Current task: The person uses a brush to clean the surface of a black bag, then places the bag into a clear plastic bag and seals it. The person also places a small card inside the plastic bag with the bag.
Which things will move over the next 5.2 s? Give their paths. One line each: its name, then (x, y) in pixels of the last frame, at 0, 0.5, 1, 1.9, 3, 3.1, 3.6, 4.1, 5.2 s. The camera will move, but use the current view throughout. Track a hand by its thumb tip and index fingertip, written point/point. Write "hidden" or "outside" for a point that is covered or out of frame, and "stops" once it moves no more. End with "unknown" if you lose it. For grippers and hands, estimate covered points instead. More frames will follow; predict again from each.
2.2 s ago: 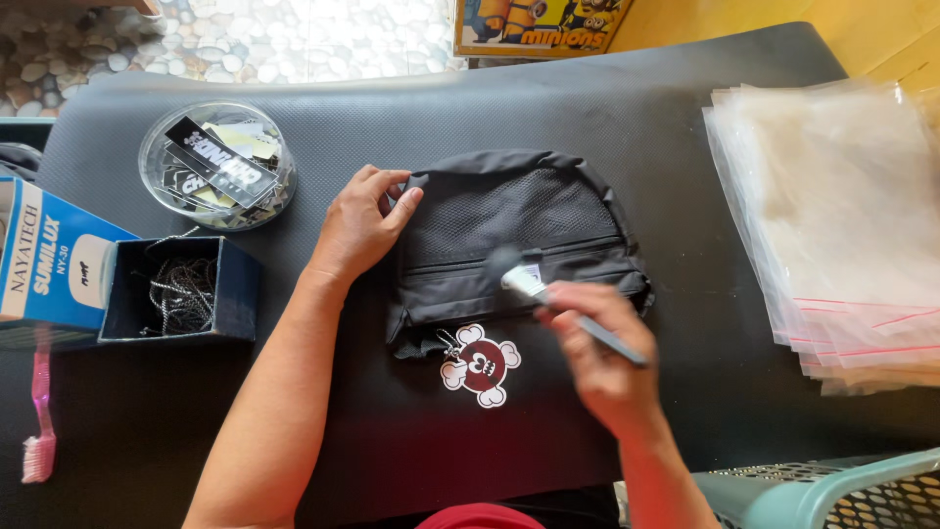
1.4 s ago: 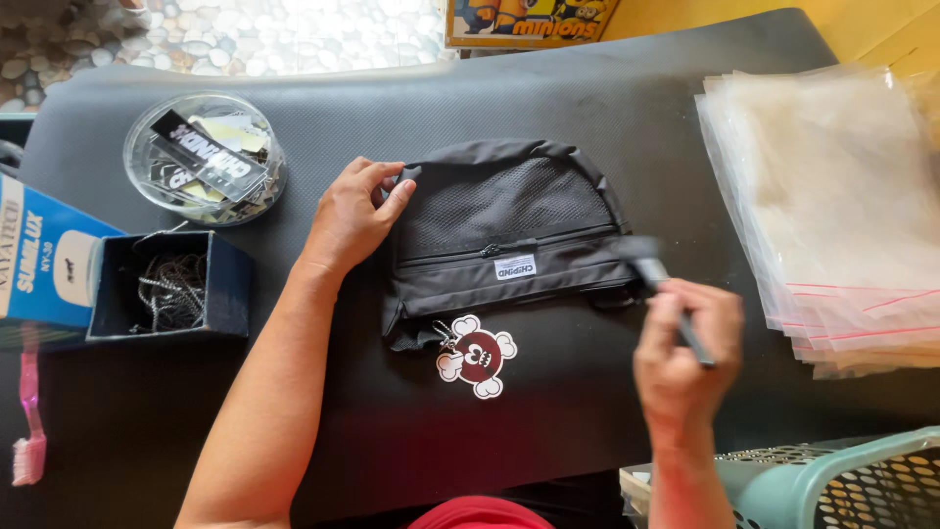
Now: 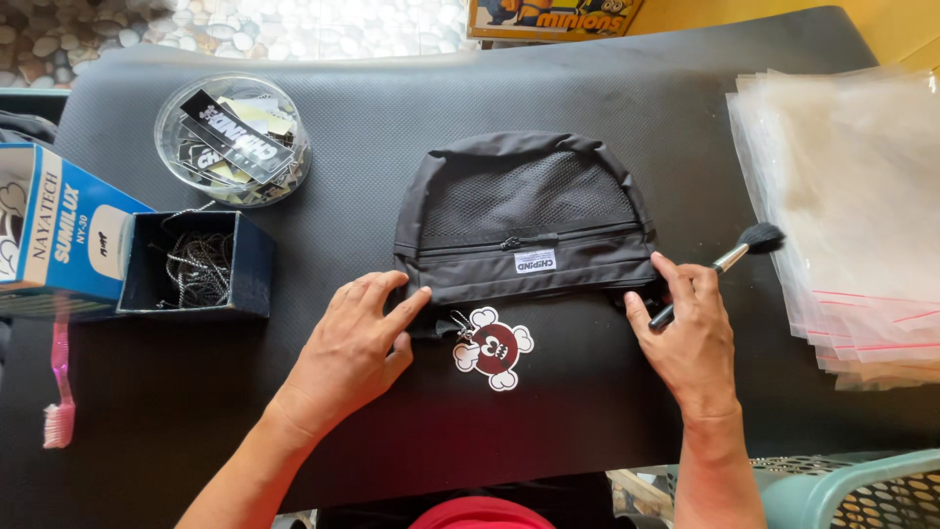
black zippered bag with skull tag: (526, 225) (529, 222) (531, 219) (524, 220) (549, 198) (563, 203) (537, 249) (526, 264) (520, 263)
black-handled makeup brush: (712, 272) (683, 294) (522, 236) (575, 186) (789, 223) (828, 189) (674, 130) (709, 184) (552, 252)
left hand: (399, 334)/(425, 289) (405, 323)/(427, 294) (408, 319)/(416, 307) (409, 323)/(417, 315) (393, 229)/(401, 212) (381, 204)/(382, 181) (379, 144)/(380, 143) (426, 270)/(415, 243) (430, 285)/(407, 266)
right hand: (629, 297)/(656, 257) (688, 316)/(685, 273) (511, 254)/(512, 236) (565, 184)/(561, 186) (700, 203)/(693, 192) (729, 175)/(723, 164) (646, 152)/(642, 150) (740, 153)/(728, 138) (554, 267)/(552, 250)

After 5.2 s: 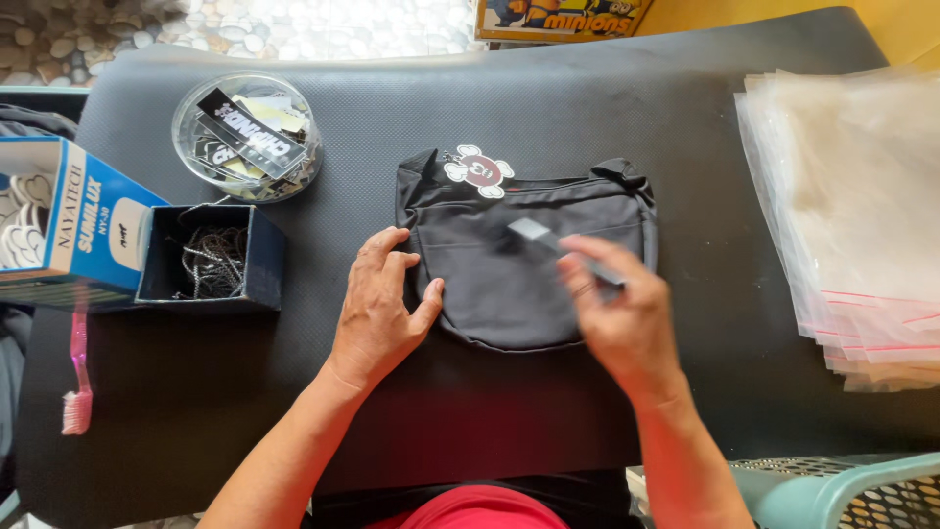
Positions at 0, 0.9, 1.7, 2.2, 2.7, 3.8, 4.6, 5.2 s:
black-handled makeup brush: (561, 248) (446, 252) (661, 238) (680, 262) (623, 282) (583, 299) (602, 403) (728, 358)
left hand: (439, 281)/(416, 262) (440, 282)/(415, 262) (438, 283)/(416, 264) (436, 281)/(415, 265) (422, 274)/(415, 263) (421, 271)/(415, 257) (485, 352)/(491, 354) (481, 353)/(490, 357)
right hand: (562, 263)/(561, 246) (443, 278)/(435, 251) (665, 252)/(665, 233) (685, 280)/(695, 265) (629, 295)/(634, 278) (593, 275)/(584, 296) (601, 412)/(600, 393) (712, 362)/(711, 341)

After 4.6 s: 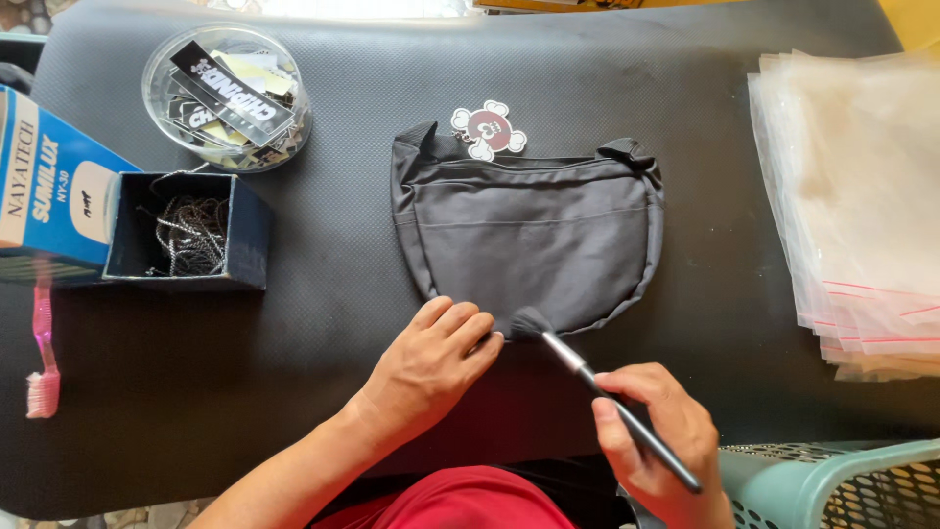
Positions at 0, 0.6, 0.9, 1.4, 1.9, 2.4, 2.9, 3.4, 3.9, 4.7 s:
black-handled makeup brush: (605, 394) (736, 350) (731, 322) (556, 342) (647, 254) (557, 244) (476, 249) (570, 239) (679, 182) (504, 179)
left hand: (485, 339)/(491, 341) (480, 339)/(490, 343) (470, 338)/(488, 344) (490, 308)/(483, 287) (469, 278)/(450, 236) (463, 278)/(421, 218) (464, 282)/(409, 215) (463, 281)/(417, 221) stops
right hand: (604, 403)/(604, 384) (720, 355)/(718, 333) (728, 325)/(736, 304) (551, 361)/(544, 324) (635, 262)/(635, 238) (542, 250)/(545, 226) (468, 264)/(465, 237) (565, 247)/(556, 233) (686, 166)/(680, 177) (493, 177)/(487, 163)

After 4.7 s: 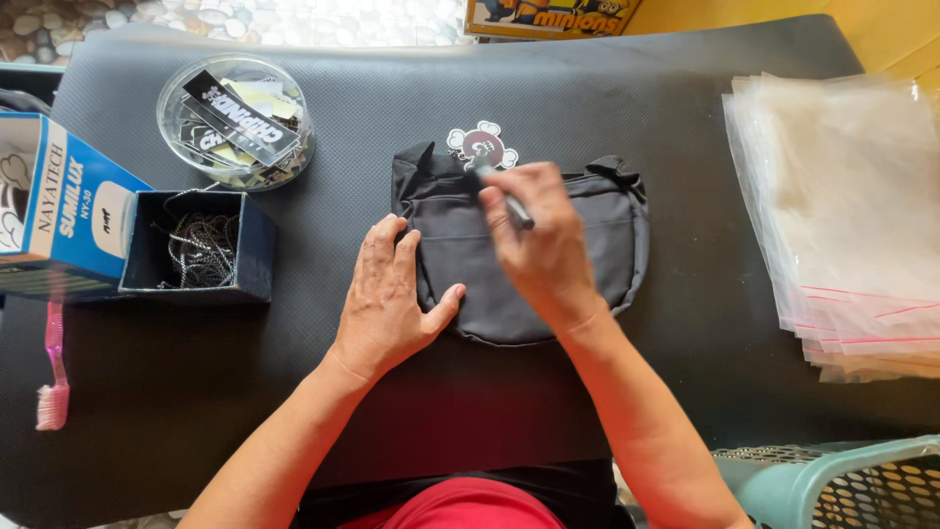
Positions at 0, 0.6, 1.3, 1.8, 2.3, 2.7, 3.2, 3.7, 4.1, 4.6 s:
black zippered bag with skull tag: (523, 253) (523, 257) (522, 254) (515, 253) (516, 251) (514, 251) (516, 253) (531, 232) (530, 189) (523, 260)
black-handled makeup brush: (499, 193) (479, 193) (611, 317) (722, 256) (494, 263) (523, 251) (552, 244) (693, 258) (734, 235) (753, 305)
left hand: (461, 290)/(415, 237) (407, 262)/(395, 243) (427, 267)/(412, 239) (424, 265)/(405, 241) (414, 197)/(383, 180) (423, 188)/(383, 160) (416, 182)/(398, 155) (453, 160)/(442, 101) (407, 155)/(376, 94) (370, 339)/(407, 330)
right hand: (490, 191)/(484, 178) (470, 187)/(464, 185) (600, 303)/(587, 328) (717, 250)/(713, 250) (485, 276)/(476, 262) (514, 265)/(507, 245) (554, 243)/(547, 245) (658, 206)/(667, 196) (723, 178)/(749, 165) (742, 261)/(720, 259)

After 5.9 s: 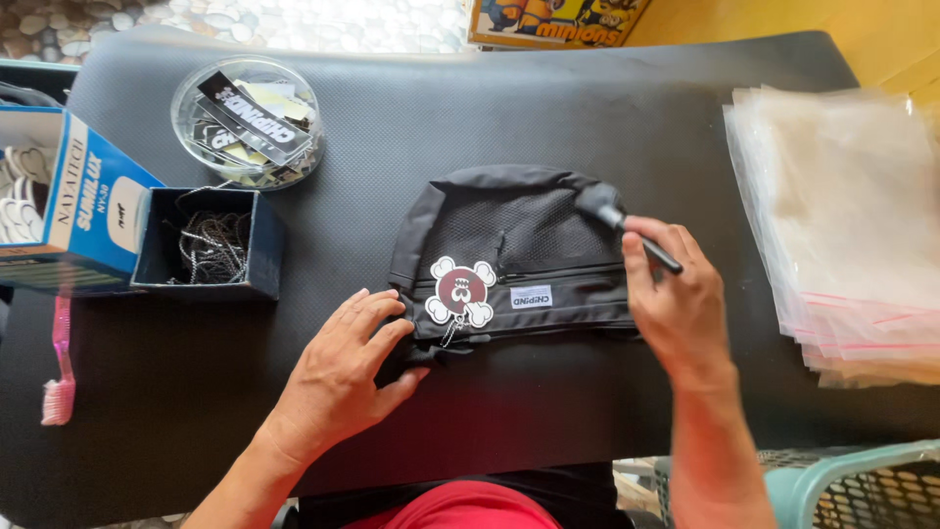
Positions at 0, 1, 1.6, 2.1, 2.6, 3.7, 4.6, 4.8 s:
black-handled makeup brush: (632, 231) (569, 301) (308, 289) (313, 283) stops
clear plastic zip bag: (842, 215) (842, 215) (842, 215) (842, 215) (842, 215) (851, 214) (858, 213) (833, 181)
left hand: (424, 367)/(408, 330) (424, 354)/(407, 322) (416, 376)/(377, 318) (427, 363)/(400, 301) (470, 324)/(456, 272) (511, 320)/(499, 275) (529, 300)/(519, 268) (554, 283)/(551, 264)
right hand: (632, 240)/(627, 228) (559, 319)/(553, 293) (316, 373)/(285, 309) (310, 353)/(299, 308) (469, 272)/(467, 244) (823, 270)/(818, 272) (891, 227)/(898, 239) (826, 202)/(832, 214)

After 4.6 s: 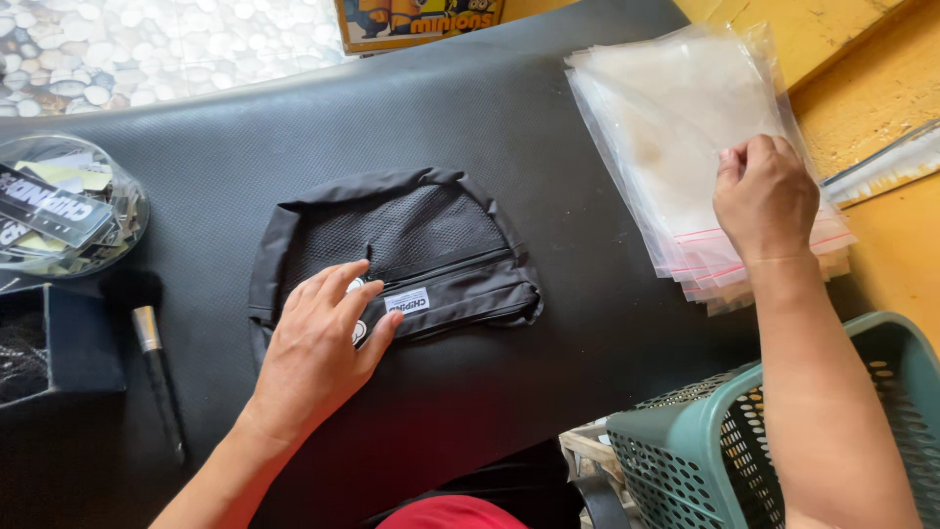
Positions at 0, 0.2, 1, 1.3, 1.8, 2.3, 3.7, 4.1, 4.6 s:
black zippered bag with skull tag: (394, 264) (394, 264) (394, 264) (410, 284) (466, 264) (576, 271) (677, 229) (677, 234) (575, 289)
clear plastic zip bag: (702, 147) (659, 126) (371, 206) (361, 209) (345, 209) (350, 213) (341, 219) stops
left hand: (397, 316)/(378, 286) (410, 294)/(409, 273) (301, 195)/(321, 195) (297, 222)/(295, 207) (258, 208)/(256, 193) (281, 252)/(244, 232) (550, 208)/(539, 202) (569, 228)/(546, 239) (402, 363)/(384, 330)
right hand: (729, 154)/(739, 163) (655, 147)/(665, 157) (505, 239)/(519, 206) (516, 248)/(529, 231) (564, 241)/(572, 214) (679, 298)/(677, 283) (847, 282)/(821, 202) (702, 243)/(728, 217) (612, 262)/(616, 236)

